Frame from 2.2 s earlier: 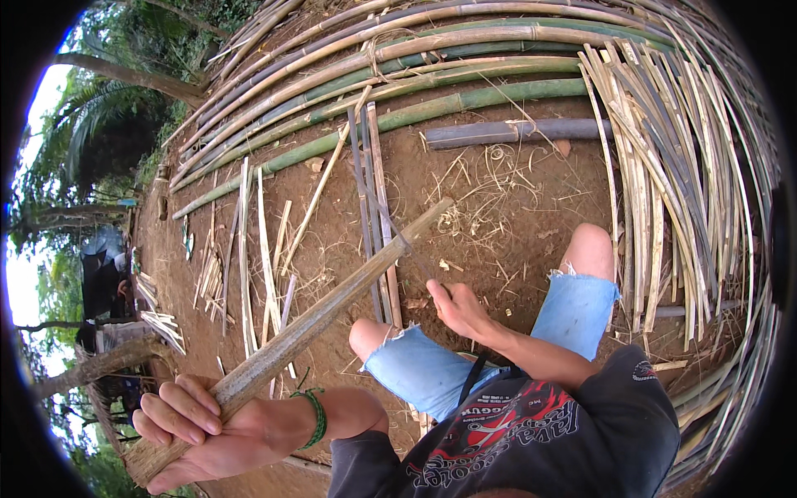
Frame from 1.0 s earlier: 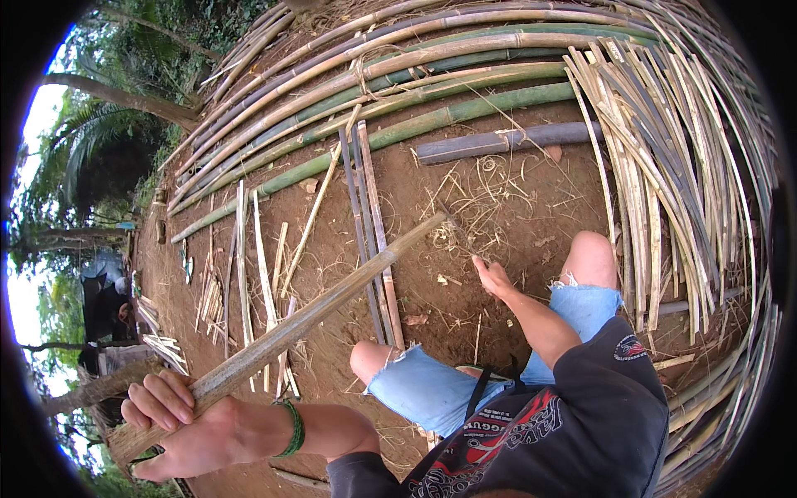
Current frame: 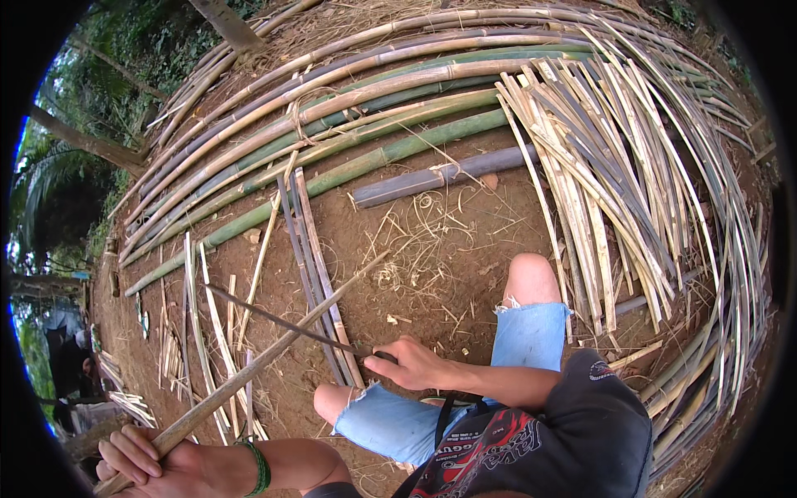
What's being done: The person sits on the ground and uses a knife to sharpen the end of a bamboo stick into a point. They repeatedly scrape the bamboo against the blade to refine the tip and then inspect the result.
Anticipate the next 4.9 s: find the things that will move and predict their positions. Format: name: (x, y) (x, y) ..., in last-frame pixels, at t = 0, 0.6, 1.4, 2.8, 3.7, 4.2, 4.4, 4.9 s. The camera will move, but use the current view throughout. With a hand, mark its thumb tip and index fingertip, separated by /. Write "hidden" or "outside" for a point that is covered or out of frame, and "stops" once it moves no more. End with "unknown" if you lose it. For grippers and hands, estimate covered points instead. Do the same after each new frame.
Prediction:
flat bamboo slat: (259, 364) (266, 366) (253, 365) (227, 337) (217, 330) (198, 295) (205, 295) (255, 221)
dark machete knife: (309, 334) (390, 283) (396, 282) (348, 291) (409, 264) (281, 173) (265, 147) hidden
right hand: (373, 351)/(393, 364) (411, 312)/(424, 332) (414, 304)/(428, 323) (394, 306)/(407, 329) (428, 284)/(445, 304) (315, 277)/(332, 266) (299, 260)/(313, 246) outside

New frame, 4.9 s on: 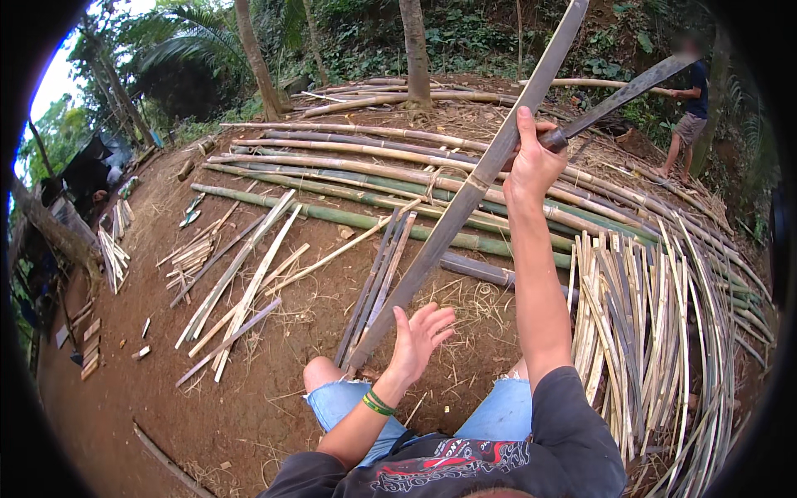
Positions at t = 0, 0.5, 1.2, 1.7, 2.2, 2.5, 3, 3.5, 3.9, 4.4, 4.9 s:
flat bamboo slat: (471, 193) (415, 163) (404, 280) (419, 309) (417, 308) (416, 313) (417, 303) (453, 227) (509, 182) (512, 201) (516, 216)
dark machete knife: (610, 105) (566, 118) (386, 291) (366, 338) (415, 319) (416, 319) (421, 323) (450, 287) (475, 270) (467, 280) (467, 289)
left hand: (389, 306)/(434, 307) (189, 222)/(222, 215) (273, 288)/(333, 269) (289, 361)/(355, 316) (290, 352)/(345, 313) (289, 364)/(347, 322) (296, 335)/(352, 304) (395, 140)/(421, 182) (502, 101)/(499, 135) (484, 126)/(493, 165) (486, 141)/(499, 177)
right hand: (522, 112)/(528, 129) (534, 141)/(531, 157) (420, 354)/(422, 370) (433, 369)/(440, 383) (442, 356)/(444, 372) (438, 364)/(443, 377) (448, 362)/(454, 378) (468, 328)/(469, 357) (491, 311)/(487, 344) (476, 315)/(471, 344) (471, 326)/(469, 349)

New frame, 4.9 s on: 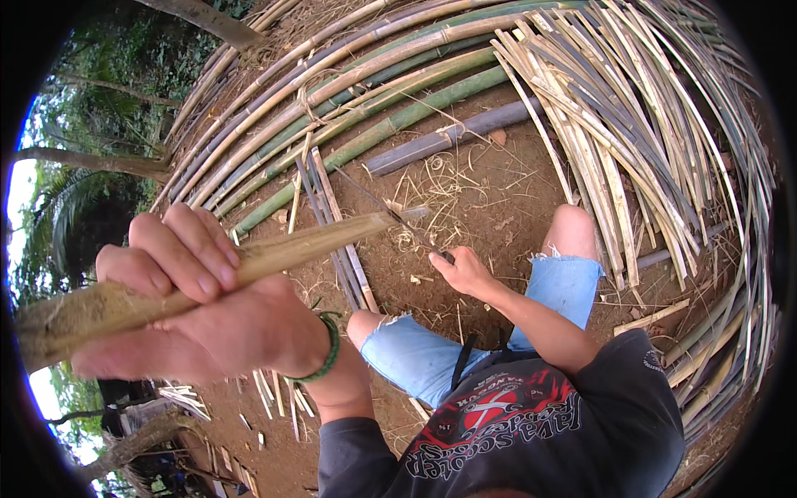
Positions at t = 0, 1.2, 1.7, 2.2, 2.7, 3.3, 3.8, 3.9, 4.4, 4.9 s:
flat bamboo slat: (268, 256) (221, 248) (227, 240) (242, 260) (251, 254) (265, 250) (268, 229) (281, 230) (275, 225) (257, 245)
dark machete knife: (398, 218) (410, 217) (359, 216) (363, 225) (395, 226) (369, 225) (405, 218) (371, 222) (390, 216) (398, 213)
left hand: (91, 377)/(166, 286) (83, 302)/(160, 246) (73, 294)/(155, 241) (88, 336)/(162, 275) (87, 346)/(156, 277) (86, 350)/(160, 274) (75, 324)/(158, 257) (74, 320)/(160, 256) (74, 315)/(153, 247) (85, 336)/(146, 279)
right hand: (432, 256)/(449, 276) (452, 261)/(457, 274) (433, 268)/(446, 271) (416, 270)/(435, 285) (432, 267)/(444, 286) (425, 265)/(439, 281) (435, 254)/(448, 277) (422, 265)/(434, 278) (426, 251)/(439, 274) (427, 240)/(438, 267)

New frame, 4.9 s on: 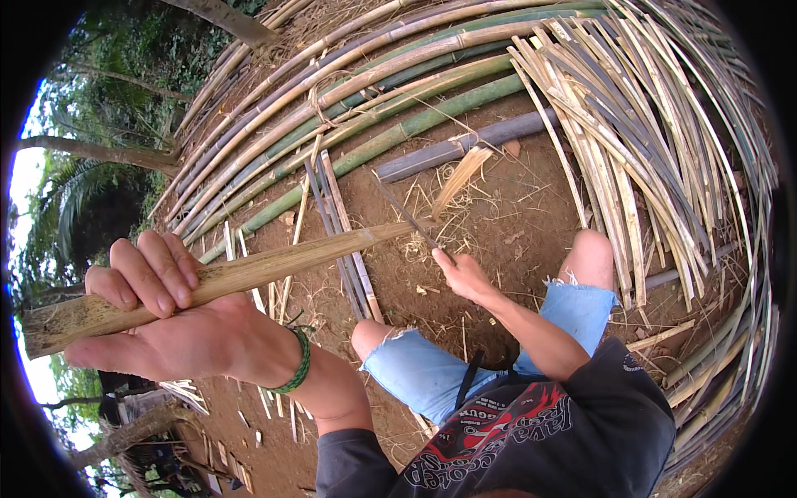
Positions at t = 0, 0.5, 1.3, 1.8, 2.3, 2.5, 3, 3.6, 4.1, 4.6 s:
flat bamboo slat: (255, 269) (256, 269) (238, 373) (280, 377) (277, 375) (273, 376) (283, 388) (291, 376) (293, 365) (281, 375)
dark machete knife: (411, 220) (437, 238) (364, 298) (330, 336) (301, 350) (309, 334) (308, 357) (403, 287) (410, 274) (403, 283)
left hand: (75, 366)/(134, 307) (73, 360)/(130, 300) (140, 474)/(158, 429) outside/(199, 465) outside/(197, 461) outside/(193, 457) outside/(215, 476) outside/(213, 474) outside/(208, 467) (189, 493)/(202, 457)
right hand: (439, 251)/(449, 278) (461, 265)/(475, 284) (409, 335)/(423, 340) (396, 375)/(416, 370) (374, 389)/(375, 361) (371, 379)/(377, 360) (379, 392)/(396, 384) (417, 314)/(431, 320) (428, 297)/(444, 307) (443, 291)/(455, 298)

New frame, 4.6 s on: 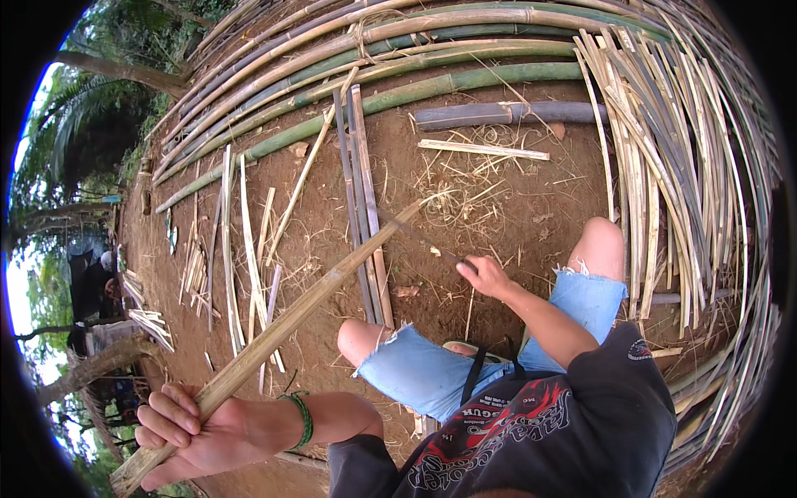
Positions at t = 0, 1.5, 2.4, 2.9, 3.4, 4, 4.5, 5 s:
flat bamboo slat: (284, 326) (306, 326) (294, 326) (293, 333) (278, 324) (267, 326) (272, 309) (244, 297)
dark machete knife: (421, 239) (330, 284) (420, 228) (418, 235) (450, 217) (410, 238) (430, 226) (408, 238)
left hand: (150, 485)/(167, 440) outside/(197, 486) outside/(185, 464) outside/(194, 468) outside/(174, 441) (146, 490)/(158, 424) (137, 479)/(147, 411) (95, 422)/(100, 372)
right hand: (465, 256)/(472, 266) (416, 325)/(426, 322) (439, 259)/(446, 266) (443, 260)/(454, 275) (457, 252)/(465, 260) (435, 266)/(439, 279) (455, 254)/(463, 271) (440, 277)/(451, 293)

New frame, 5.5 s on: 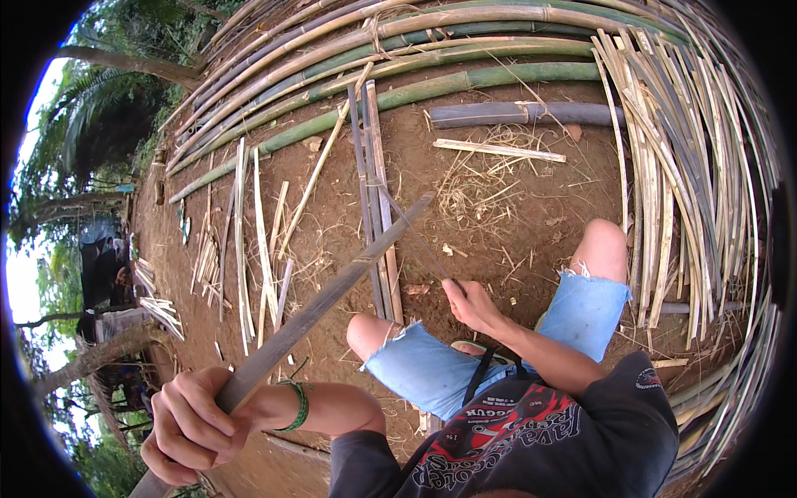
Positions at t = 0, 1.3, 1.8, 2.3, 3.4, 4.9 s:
flat bamboo slat: (305, 319) (317, 306) (293, 314) (295, 309) (267, 292) (235, 244)
dark machete knife: (417, 237) (435, 214) (442, 222) (406, 229) (451, 227) (422, 231)
left hand: (170, 470)/(199, 473) outside/(191, 471) (156, 477)/(170, 440) (160, 481)/(154, 421) (117, 422)/(121, 361) (65, 344)/(101, 293)
right hand: (443, 291)/(449, 307) (455, 253)/(463, 273) (457, 247)/(464, 268) (425, 268)/(431, 283) (467, 248)/(472, 273) (445, 254)/(452, 272)

